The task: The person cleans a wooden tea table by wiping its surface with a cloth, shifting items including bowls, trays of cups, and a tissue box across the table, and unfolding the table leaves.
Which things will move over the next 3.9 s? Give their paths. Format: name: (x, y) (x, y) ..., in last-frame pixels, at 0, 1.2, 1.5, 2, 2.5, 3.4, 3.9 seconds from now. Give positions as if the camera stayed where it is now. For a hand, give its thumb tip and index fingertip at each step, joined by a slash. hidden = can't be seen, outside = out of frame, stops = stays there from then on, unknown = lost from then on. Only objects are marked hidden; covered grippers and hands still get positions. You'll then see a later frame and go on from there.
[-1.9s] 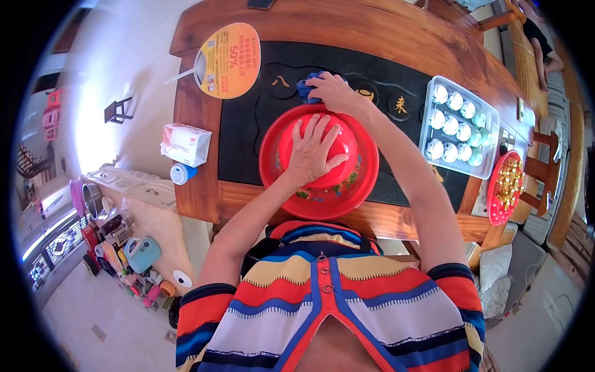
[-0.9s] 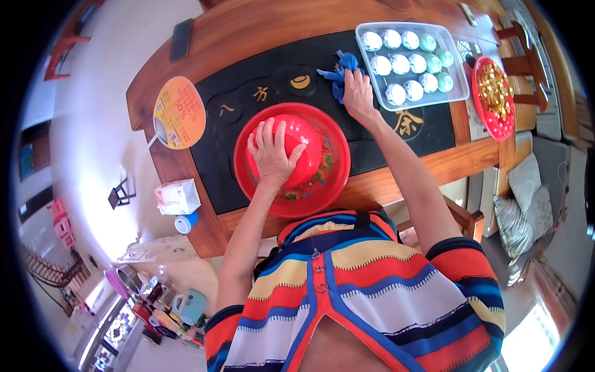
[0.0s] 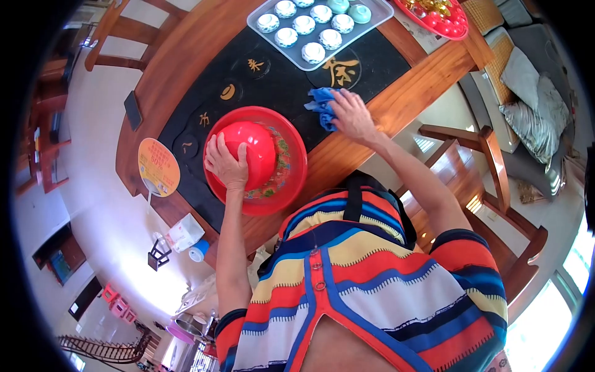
blue cleaning cloth: (324, 106) (329, 130) (362, 97) (339, 90) (352, 59) (378, 44) (412, 93)
clear plastic tray of teacups: (317, 25) (317, 25) (317, 25) (317, 25) (317, 25) (322, 22) (354, 64)
left hand: (243, 143)/(221, 133) (243, 143)/(220, 134) (242, 145)/(220, 135) (241, 147)/(217, 135) (273, 95)/(259, 82) (292, 69)/(280, 61) (328, 120)/(313, 108)
right hand: (335, 118)/(333, 99) (329, 151)/(329, 130) (363, 108)/(369, 93) (352, 99)/(346, 83) (360, 69)/(354, 60) (376, 29)/(377, 39) (410, 75)/(410, 89)

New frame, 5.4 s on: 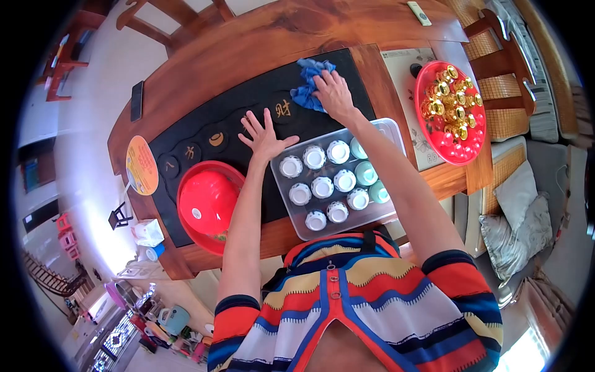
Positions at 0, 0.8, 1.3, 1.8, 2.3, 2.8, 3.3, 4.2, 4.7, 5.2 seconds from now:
blue cleaning cloth: (312, 84) (303, 85) (356, 90) (383, 94) (405, 132) (444, 173) (473, 164) (481, 134) (455, 99) (439, 79)
red round tray of gold and red cups: (450, 113) (450, 113) (450, 113) (450, 113) (450, 113) (450, 113) (454, 117) (438, 118) (409, 97) (384, 98)
right hand: (312, 94)/(313, 80) (303, 100)/(302, 81) (352, 98)/(360, 76) (386, 106)/(383, 91) (410, 148)/(408, 134) (438, 179)/(450, 168) (469, 171)/(479, 161) (471, 145)/(476, 129) (451, 113)/(456, 94) (435, 88)/(440, 72)

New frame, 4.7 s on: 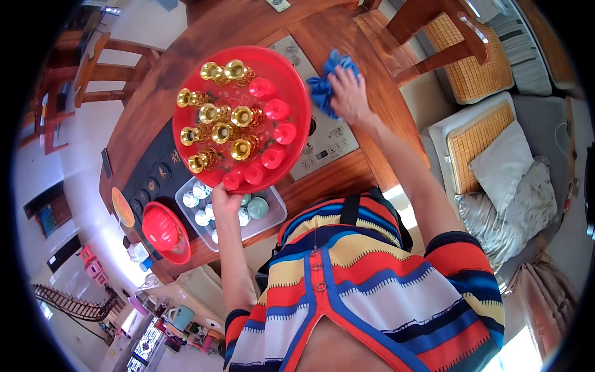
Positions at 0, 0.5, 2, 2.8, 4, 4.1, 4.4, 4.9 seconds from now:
blue cleaning cloth: (332, 82) (299, 69) (369, 99) (327, 179) (399, 149) (404, 136) (398, 113) (403, 114)
red round tray of gold and red cups: (242, 119) (218, 131) (223, 137) (249, 150) (325, 153) (327, 152) (331, 154) (337, 148)
left hand: (231, 175)/(231, 165) (213, 189)/(215, 181) (217, 195)/(216, 183) (235, 205)/(234, 192) (305, 198)/(303, 178) (308, 199)/(306, 180) (315, 201)/(312, 186) (320, 196)/(313, 184)
right hand: (333, 100)/(330, 75) (298, 81)/(296, 61) (372, 105)/(374, 86) (340, 191)/(329, 175) (390, 163)/(395, 145) (393, 146)/(400, 128) (394, 113)/(401, 96) (402, 129)/(401, 111)

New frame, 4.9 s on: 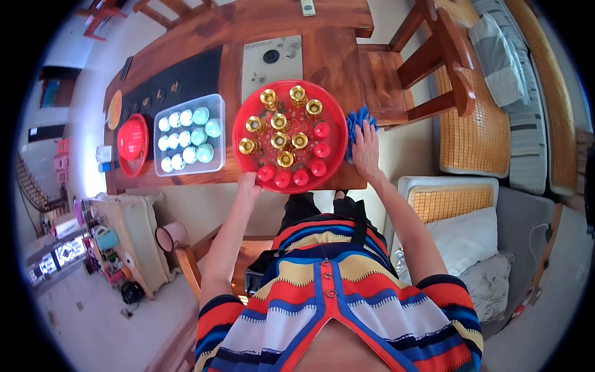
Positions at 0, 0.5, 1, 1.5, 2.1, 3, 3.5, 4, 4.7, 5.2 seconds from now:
blue cleaning cloth: (360, 129) (353, 156) (350, 96) (338, 149) (349, 139) (430, 131) (465, 108) (467, 114) (451, 21) outside
red round tray of gold and red cups: (290, 136) (286, 113) (280, 108) stops
left hand: (259, 172)/(259, 161) (248, 148)/(249, 140) (239, 138)/(240, 128) (240, 161)/(237, 162) (330, 172)/(325, 168) (416, 135)/(417, 134) (467, 115)/(461, 113) (460, 124)/(452, 113) (465, 63)/(459, 70) (437, 8)/(433, 11)
right hand: (354, 143)/(359, 125) (355, 169)/(355, 148) (343, 107)/(342, 88) (346, 161)/(338, 142) (358, 142)/(346, 133) (424, 119)/(415, 124) (474, 104)/(464, 103) (474, 109)/(470, 113) (444, 9)/(442, 21) outside

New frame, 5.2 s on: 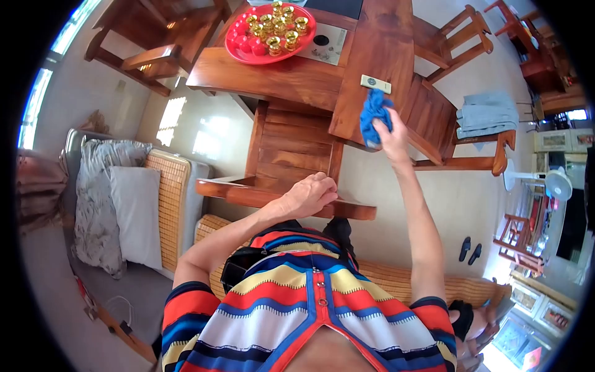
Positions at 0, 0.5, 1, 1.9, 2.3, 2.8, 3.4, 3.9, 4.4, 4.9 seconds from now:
blue cleaning cloth: (376, 117) (353, 107) (385, 118) (375, 58) (381, 45) (368, 43) (350, 15) outside outside outside
white remote control: (376, 84) (376, 84) (376, 84) (376, 84) (378, 88) (351, 82) (348, 76) stops
left hand: (333, 196)/(331, 191) (344, 183)/(343, 181) (338, 181)/(335, 180) (391, 106)/(383, 95) (376, 98)/(371, 85) (357, 93)/(345, 82) (371, 53)/(356, 41) (373, 41)/(356, 30) unknown
right hand: (372, 119)/(376, 107) (343, 119)/(345, 100) (386, 128)/(385, 114) (372, 63)/(370, 51) (374, 53)/(377, 39) (366, 53)/(363, 37) (360, 21)/(351, 13) (363, 5)/outside outside (400, 2)/(399, 0)

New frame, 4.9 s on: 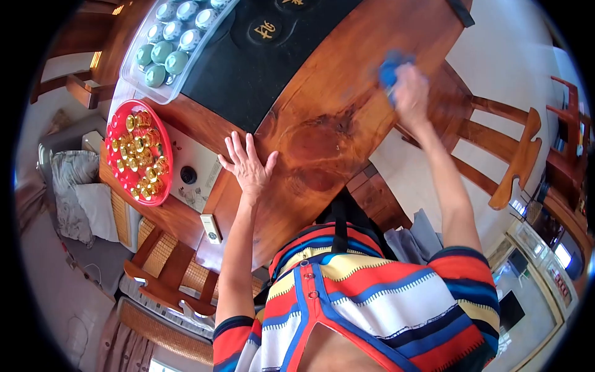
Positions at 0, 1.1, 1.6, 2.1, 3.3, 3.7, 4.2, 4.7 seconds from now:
blue cleaning cloth: (395, 74) (256, 235) (242, 235) (287, 151) (172, 219) (221, 257) (237, 257) (246, 239)
white remote control: (211, 229) (211, 229) (210, 229) (211, 225) (185, 271) (193, 256) (201, 234) (202, 233)
left hand: (275, 152)/(247, 135) (240, 248)/(237, 246) (226, 237)/(205, 234) (221, 234)/(206, 230) (192, 276)/(187, 271) (201, 260)/(193, 256) (213, 238)/(199, 236) (214, 238)/(199, 233)
right hand: (394, 83)/(396, 75) (260, 248)/(250, 242) (251, 249)/(241, 242) (270, 154)/(273, 142) (179, 227)/(169, 224) (233, 264)/(223, 261) (247, 268)/(239, 262) (247, 251)/(241, 245)

